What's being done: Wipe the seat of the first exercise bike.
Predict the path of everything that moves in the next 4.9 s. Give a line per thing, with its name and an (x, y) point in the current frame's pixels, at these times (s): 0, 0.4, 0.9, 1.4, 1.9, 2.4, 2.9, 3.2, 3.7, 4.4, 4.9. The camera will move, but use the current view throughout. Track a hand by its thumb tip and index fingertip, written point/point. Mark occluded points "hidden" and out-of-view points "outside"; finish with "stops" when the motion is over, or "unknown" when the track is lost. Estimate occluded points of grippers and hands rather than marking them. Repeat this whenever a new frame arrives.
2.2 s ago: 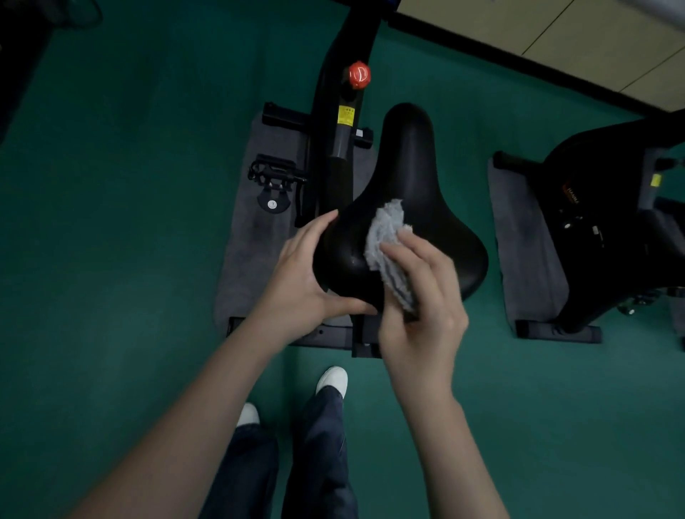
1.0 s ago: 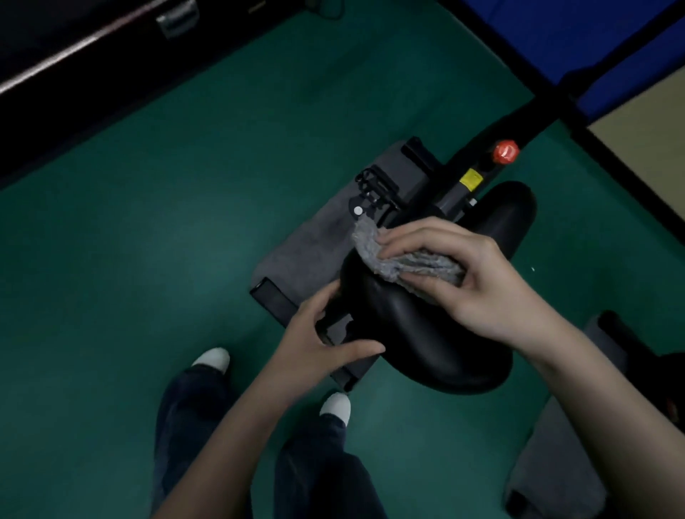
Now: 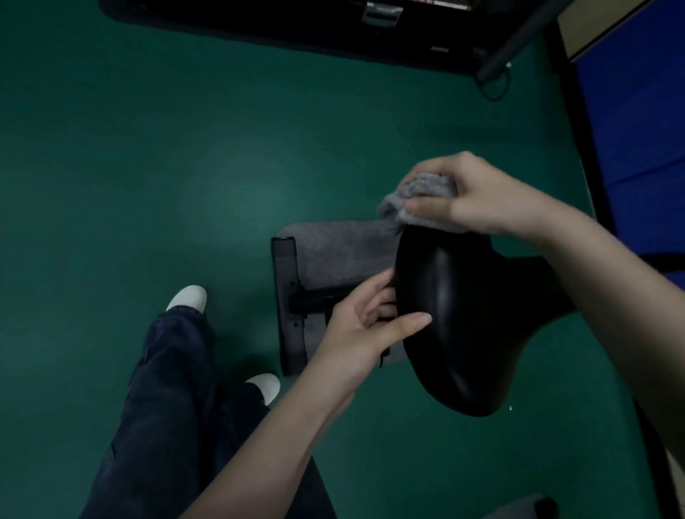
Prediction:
gray cleaning cloth: (420, 199) (417, 281) (463, 203) (508, 272) (552, 432) outside hidden hidden hidden hidden hidden
left hand: (426, 327)/(404, 270) (426, 325)/(410, 280) (427, 324)/(405, 269) (418, 322)/(414, 280) (394, 314)/(391, 275) (409, 366)/(432, 334) outside outside unknown
right hand: (401, 209)/(397, 202) (428, 298)/(396, 281) (453, 198)/(450, 193) (506, 293)/(509, 263) (545, 425)/(557, 410) outside unknown

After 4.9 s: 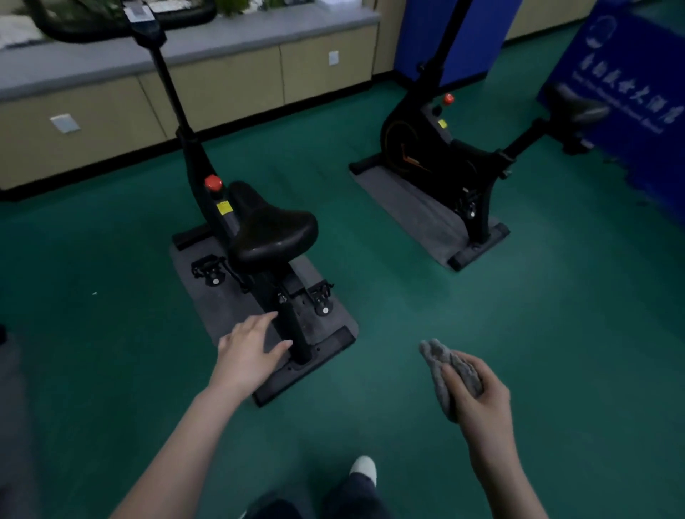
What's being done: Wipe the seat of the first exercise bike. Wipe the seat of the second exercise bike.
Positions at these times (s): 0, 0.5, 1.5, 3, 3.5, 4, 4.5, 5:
gray cleaning cloth: (447, 372) (390, 252) (233, 176) (284, 198) (295, 208) (321, 215) (317, 216) (283, 228)
left hand: (289, 334)/(274, 305) (285, 268)/(244, 245) (285, 255)/(233, 238) (288, 253)/(234, 234) (282, 254)/(234, 235) (282, 254)/(234, 237) (280, 256)/(234, 235) (276, 256)/(230, 238)
right hand: (440, 369)/(442, 361) (385, 255)/(382, 246) (236, 178)/(228, 175) (282, 204)/(274, 198) (293, 210)/(287, 209) (322, 219)/(323, 209) (318, 222)/(320, 209) (289, 238)/(279, 222)

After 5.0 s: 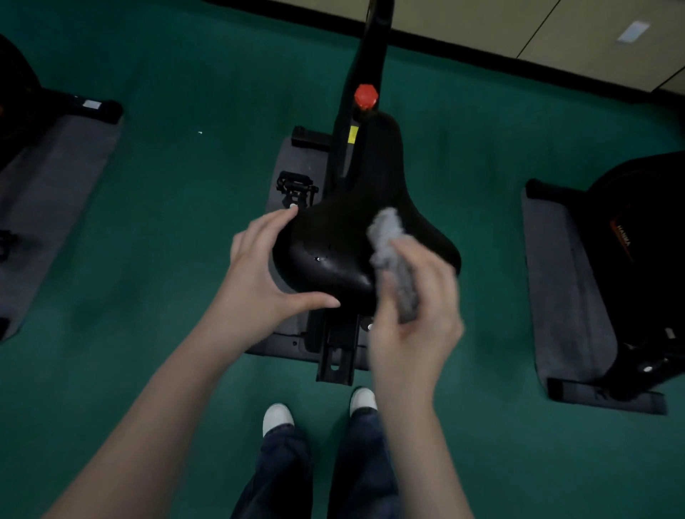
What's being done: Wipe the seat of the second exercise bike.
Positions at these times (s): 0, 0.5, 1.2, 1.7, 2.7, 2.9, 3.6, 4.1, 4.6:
gray cleaning cloth: (392, 260) (369, 266) (276, 213) (289, 276) (298, 297) (255, 233) (333, 190) (383, 177) (518, 282)
left hand: (340, 305)/(302, 206) (341, 302)/(283, 223) (345, 305)/(296, 272) (382, 306)/(358, 286) (381, 300)/(361, 284) (371, 306)/(364, 285) (365, 306)/(334, 284) (364, 308)/(338, 290) (345, 339)/(324, 310)
right hand: (389, 282)/(394, 246) (380, 298)/(364, 259) (278, 223)/(253, 217) (295, 290)/(273, 299) (312, 295)/(289, 311) (256, 239)/(243, 235) (341, 190)/(324, 180) (386, 185)/(379, 168) (507, 281)/(519, 265)

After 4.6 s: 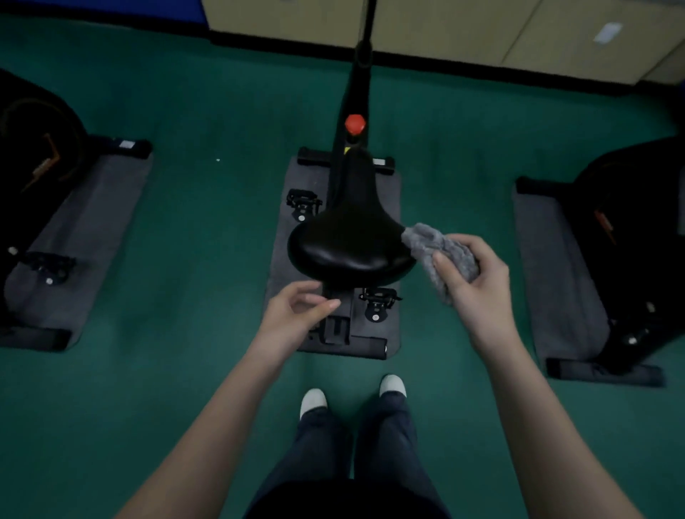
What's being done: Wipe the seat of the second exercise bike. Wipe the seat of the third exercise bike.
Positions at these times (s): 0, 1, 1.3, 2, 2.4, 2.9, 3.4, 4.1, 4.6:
gray cleaning cloth: (439, 255) outside outside outside outside outside outside outside outside
left hand: (337, 300)/(324, 284) outside/(683, 443) outside outside outside outside outside outside outside
right hand: (433, 255)/(438, 244) outside outside outside outside outside outside outside outside

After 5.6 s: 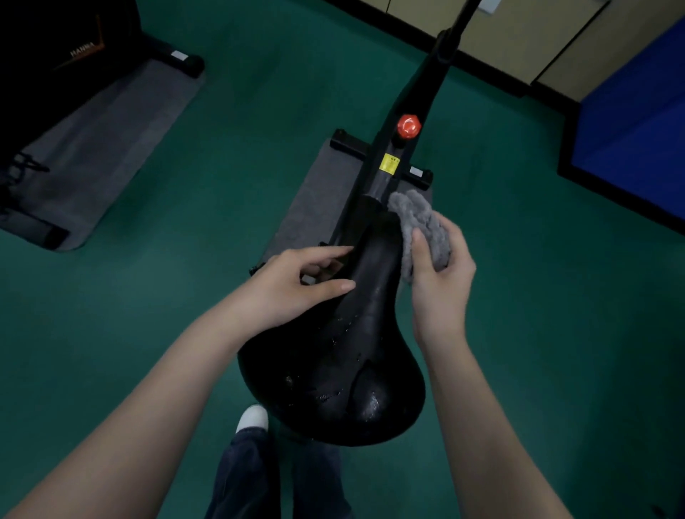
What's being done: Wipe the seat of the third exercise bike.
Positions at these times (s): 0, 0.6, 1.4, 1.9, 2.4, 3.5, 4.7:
gray cleaning cloth: (420, 229) (363, 296) (320, 318) (379, 362) (419, 362) (410, 397) (246, 335)
left hand: (356, 286)/(360, 247) (298, 314)/(310, 292) (288, 423)/(277, 303) (285, 424)/(279, 304) (286, 427)/(283, 307) (283, 422)/(282, 312) (311, 431)/(253, 351)
right hand: (416, 236)/(421, 219) (363, 326)/(356, 297) (316, 329)/(312, 307) (382, 378)/(380, 354) (415, 365)/(416, 343) (412, 418)/(416, 392) (252, 341)/(226, 333)

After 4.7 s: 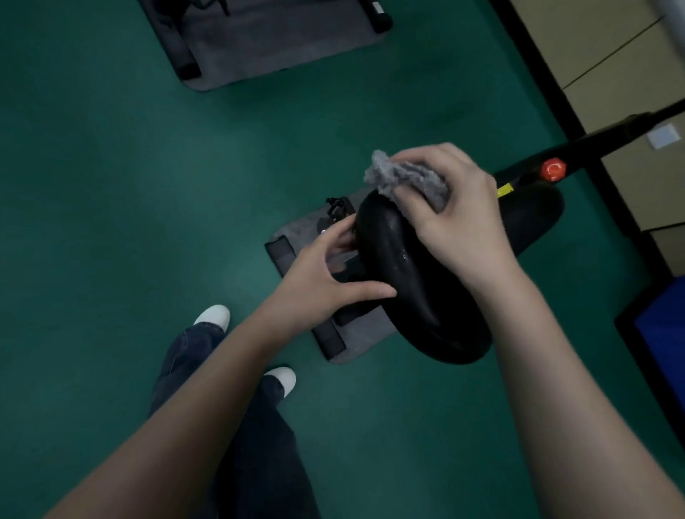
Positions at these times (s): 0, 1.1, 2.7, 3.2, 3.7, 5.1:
gray cleaning cloth: (405, 180) (353, 198) (494, 297) (442, 306) (391, 315) (475, 403)
left hand: (398, 295)/(366, 216) (396, 299)/(382, 258) (374, 266)/(370, 195) (379, 267)/(394, 189) (368, 256)/(391, 192) (378, 228)/(393, 180)
right hand: (404, 188)/(391, 166) (350, 209)/(331, 201) (489, 310)/(503, 289) unknown

